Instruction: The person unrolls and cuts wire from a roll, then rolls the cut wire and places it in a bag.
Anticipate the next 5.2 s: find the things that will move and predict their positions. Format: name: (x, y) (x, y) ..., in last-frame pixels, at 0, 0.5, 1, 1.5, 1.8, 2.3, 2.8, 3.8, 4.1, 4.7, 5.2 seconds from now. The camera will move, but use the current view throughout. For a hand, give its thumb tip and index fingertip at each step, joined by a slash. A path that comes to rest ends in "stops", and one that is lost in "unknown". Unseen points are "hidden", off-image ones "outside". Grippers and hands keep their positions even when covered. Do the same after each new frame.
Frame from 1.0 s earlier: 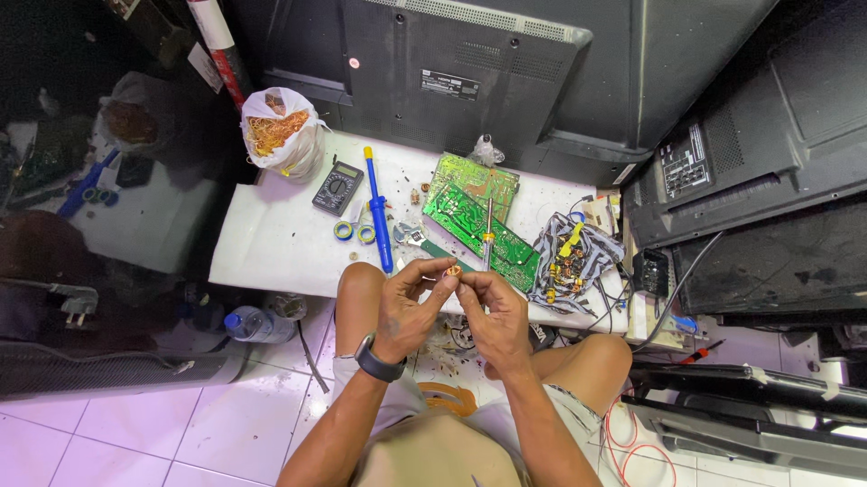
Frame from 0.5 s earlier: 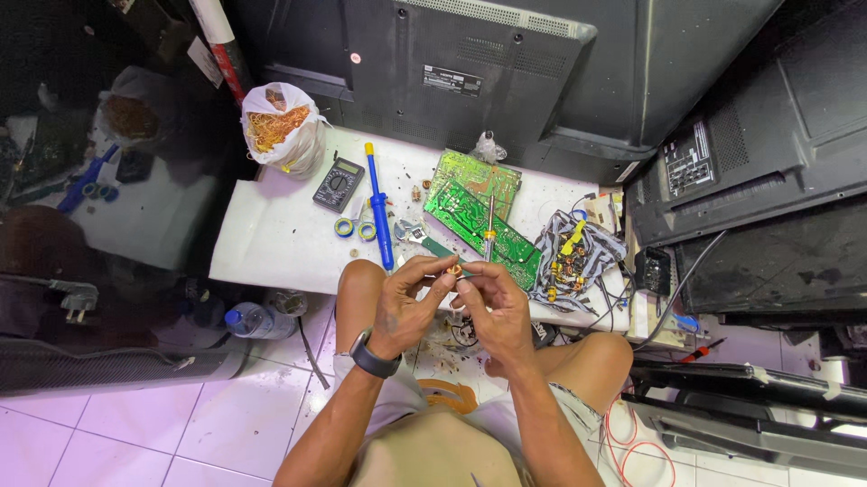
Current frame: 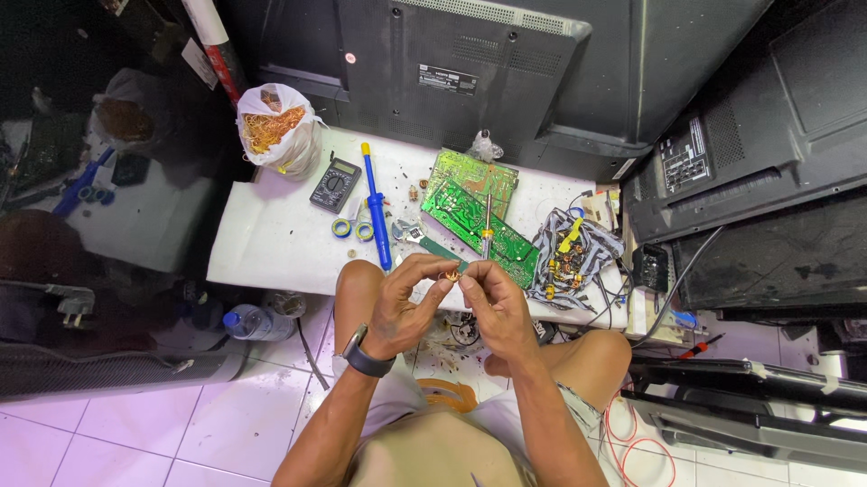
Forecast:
small copper wire coil: (452, 276) (452, 277) (454, 285) (425, 244) (368, 217) (402, 238) (417, 256) (448, 273) (453, 277) stops
left hand: (449, 278)/(455, 259) (450, 281)/(458, 263) (450, 282)/(459, 266) (413, 244)/(415, 228) (367, 226)/(364, 210) (402, 245)/(399, 228) (417, 263)/(420, 245) (448, 278)/(450, 259) stops
right hand: (465, 278)/(461, 282) (457, 287)/(462, 284) (453, 303)/(469, 313) (494, 342)/(489, 358) (534, 335)/(512, 324) (512, 334)/(517, 311) (596, 416)/(610, 394) (449, 289)/(448, 283) (455, 286)/(460, 275) (461, 284)/(465, 275) (453, 305)/(467, 308)

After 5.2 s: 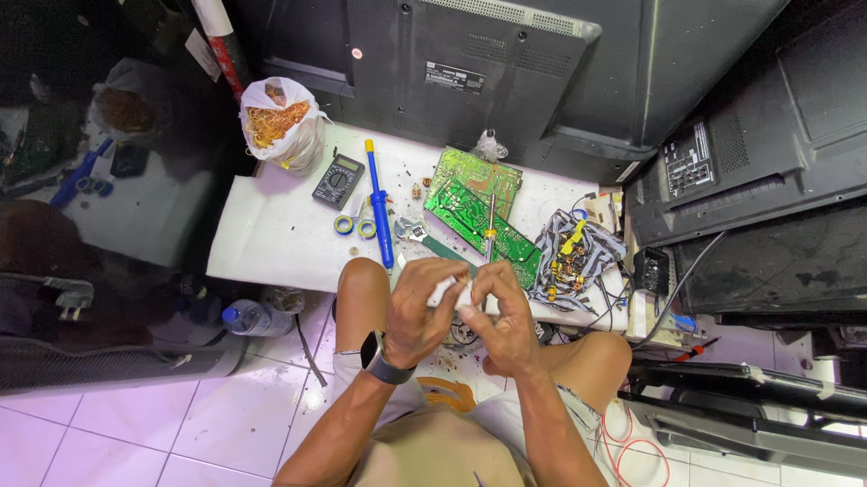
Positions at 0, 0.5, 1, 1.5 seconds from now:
small copper wire coil: (465, 279) (381, 212) (416, 229) (453, 250)
left hand: (460, 280)/(462, 264) (384, 223)/(382, 209) (411, 237)/(416, 224) (446, 252)/(451, 237)
right hand: (461, 307)/(474, 309) (507, 380)/(497, 389) (524, 356)/(503, 363) (522, 299)/(509, 297)

